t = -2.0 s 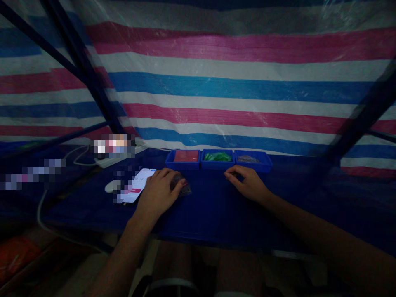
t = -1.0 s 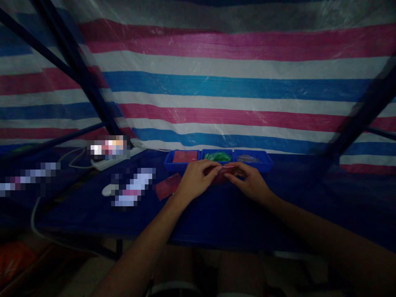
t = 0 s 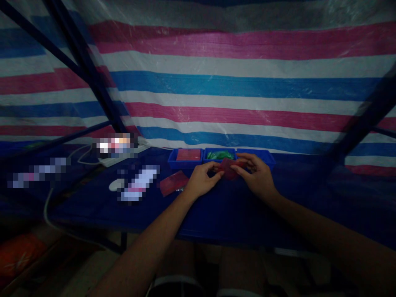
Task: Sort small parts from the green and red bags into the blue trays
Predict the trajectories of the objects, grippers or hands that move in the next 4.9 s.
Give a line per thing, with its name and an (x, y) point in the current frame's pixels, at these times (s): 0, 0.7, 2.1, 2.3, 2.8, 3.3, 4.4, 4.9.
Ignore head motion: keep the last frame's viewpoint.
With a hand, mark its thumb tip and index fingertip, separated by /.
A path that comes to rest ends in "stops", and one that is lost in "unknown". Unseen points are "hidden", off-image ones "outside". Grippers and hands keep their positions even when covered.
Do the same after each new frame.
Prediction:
red plastic zip bag: (230, 169) (222, 169) (227, 171) (227, 170) (223, 166) (217, 169) (187, 146) (187, 151)
left hand: (224, 173)/(225, 170) (219, 164)/(215, 157) (223, 169)/(222, 167) (222, 169)/(221, 163) (226, 175)/(226, 170) (222, 174)/(223, 171) (182, 147)/(178, 142) (174, 153)/(180, 151)
right hand: (234, 168)/(237, 155) (230, 172)/(231, 158) (230, 172)/(229, 166) (233, 169)/(232, 166) (230, 170)/(228, 168) (231, 169)/(233, 157) (235, 163)/(233, 167) (233, 164)/(232, 169)

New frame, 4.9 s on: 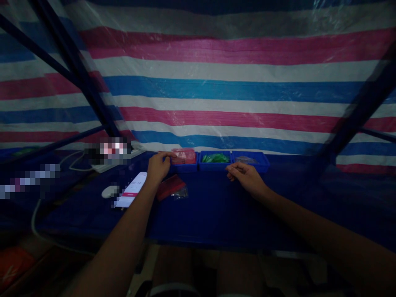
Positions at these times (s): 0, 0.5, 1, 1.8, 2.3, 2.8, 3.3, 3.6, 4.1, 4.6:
red plastic zip bag: (170, 187) (170, 187) (170, 187) (170, 187) (173, 184) (205, 161) (215, 179) (229, 181) (227, 172) (226, 175)
left hand: (169, 157)/(176, 155) (185, 161)/(188, 153) (200, 172)/(196, 162) (180, 173)/(179, 164) (173, 187)/(174, 184) (197, 158)/(199, 154) (209, 162)/(217, 169) (219, 176)/(220, 173) (218, 175)/(217, 168) (220, 178)/(218, 175)
right hand: (228, 167)/(228, 172) (228, 169)/(227, 172) (227, 170)/(226, 173) (226, 172)/(225, 176) (225, 173)/(225, 176) (224, 173)/(223, 166) (226, 175)/(223, 171) (228, 172)/(225, 167) (229, 169)/(230, 166) (226, 173)/(226, 170)

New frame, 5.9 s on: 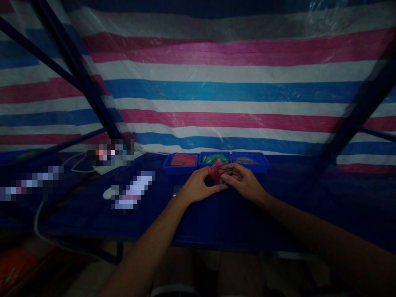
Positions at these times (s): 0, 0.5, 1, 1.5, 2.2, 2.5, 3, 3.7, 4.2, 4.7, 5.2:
red plastic zip bag: (215, 172) (217, 169) (221, 172) (215, 172) (210, 164) (183, 155) (190, 157) (186, 157) (184, 159) stops
small clear parts bag: (184, 194) (184, 194) (184, 194) (184, 194) (184, 194) (184, 194) (184, 194) (184, 194) (199, 184) (213, 174) (221, 176)
left hand: (226, 187)/(223, 176) (214, 173)/(215, 173) (214, 175)/(215, 157) (211, 170)/(218, 172) (204, 164)/(207, 160) (183, 156)/(181, 151) (195, 162)/(194, 153) (199, 168)/(198, 159) (191, 198)/(195, 188) (212, 181)/(219, 164) (222, 178)/(221, 166)
right hand: (223, 177)/(223, 170) (225, 174)/(228, 161) (226, 174)/(223, 172) (223, 180)/(218, 174) (227, 171)/(230, 156) (227, 172)/(229, 158) (226, 172)/(227, 160) (221, 184)/(217, 176) (221, 184)/(217, 177) (221, 182)/(219, 170) (224, 177)/(223, 175)

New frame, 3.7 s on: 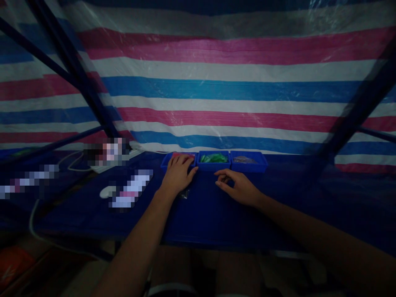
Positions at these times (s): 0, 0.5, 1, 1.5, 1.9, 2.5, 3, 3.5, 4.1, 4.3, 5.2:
small clear parts bag: (184, 194) (197, 184) (210, 174) (219, 175) (220, 173) (222, 170) (221, 178) (221, 183) (222, 182) (221, 179) (219, 178)
left hand: (198, 167)/(196, 158) (188, 197)/(193, 188) (210, 180)/(217, 163) (220, 178)/(219, 165) (220, 179)/(220, 167) (221, 173)/(222, 166) (220, 176)/(217, 172) (221, 181)/(220, 175) (224, 182)/(221, 172) (222, 180)/(219, 170) (216, 183)/(218, 166)
right hand: (219, 184)/(215, 176) (219, 183)/(215, 176) (219, 181)/(217, 170) (222, 176)/(221, 174) (224, 175)/(225, 171) (226, 174)/(225, 171) (226, 174)/(223, 168) (222, 179)/(220, 172) stops

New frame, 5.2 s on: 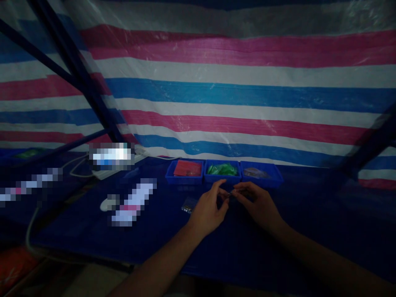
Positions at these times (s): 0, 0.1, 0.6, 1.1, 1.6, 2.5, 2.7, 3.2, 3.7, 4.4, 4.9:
small clear parts bag: (231, 196) (230, 195) (228, 194) (229, 194) (232, 190) (232, 192) (236, 193) (234, 192) (258, 175) hidden hidden
small clear parts bag: (188, 205) (188, 205) (188, 205) (188, 205) (188, 205) (188, 205) (188, 205) (188, 205) (191, 205) (231, 204) (231, 195)
left hand: (227, 201)/(229, 182) (227, 201)/(229, 183) (227, 200)/(231, 185) (228, 199)/(230, 184) (232, 198)/(235, 182) (231, 197)/(231, 193) (235, 198)/(237, 191) (233, 199)/(235, 191) (201, 209)/(199, 199) (230, 214)/(238, 206) (228, 200)/(235, 196)
right hand: (235, 194)/(235, 189) (236, 194)/(235, 189) (233, 194)/(232, 190) (234, 194)/(233, 190) (237, 192)/(235, 187) (237, 193)/(236, 188) (238, 196)/(234, 190) (237, 195)/(235, 189) (256, 175)/(255, 173) (237, 210)/(226, 203) (237, 198)/(231, 192)

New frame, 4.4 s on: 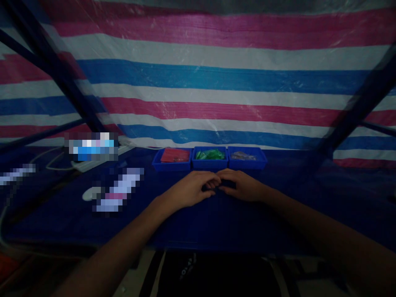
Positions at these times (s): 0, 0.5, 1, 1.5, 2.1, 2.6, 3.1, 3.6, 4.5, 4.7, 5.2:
small clear parts bag: (217, 186) (217, 178) (218, 174) (218, 174) (218, 177) (219, 176) (236, 157) hidden hidden hidden hidden
blue plastic tray: (246, 158) (246, 158) (246, 158) (246, 158) (246, 158) (246, 158) (246, 158) (246, 160) (242, 169) (234, 169) (229, 169)
pile of small clear parts bags: (242, 155) (242, 155) (242, 155) (242, 155) (242, 155) (242, 155) (242, 155) (242, 155) (233, 175) (221, 180) (221, 189)
left hand: (215, 194)/(223, 186) (213, 182)/(220, 178) (217, 177)/(221, 169) (219, 176)/(219, 166) (219, 182)/(218, 172) (220, 181)/(220, 171) (219, 177)/(219, 163) (218, 178)/(220, 169) (224, 196)/(227, 166) (224, 198)/(229, 169) (232, 202)/(235, 169)
right hand: (222, 190)/(211, 184) (222, 180)/(216, 175) (223, 175)/(220, 173) (222, 176)/(220, 175) (221, 181)/(220, 177) (222, 179)/(220, 176) (242, 154)/(239, 151) (248, 158)/(248, 139) (248, 174)/(254, 129) (239, 170)/(247, 135) (227, 171)/(230, 141)

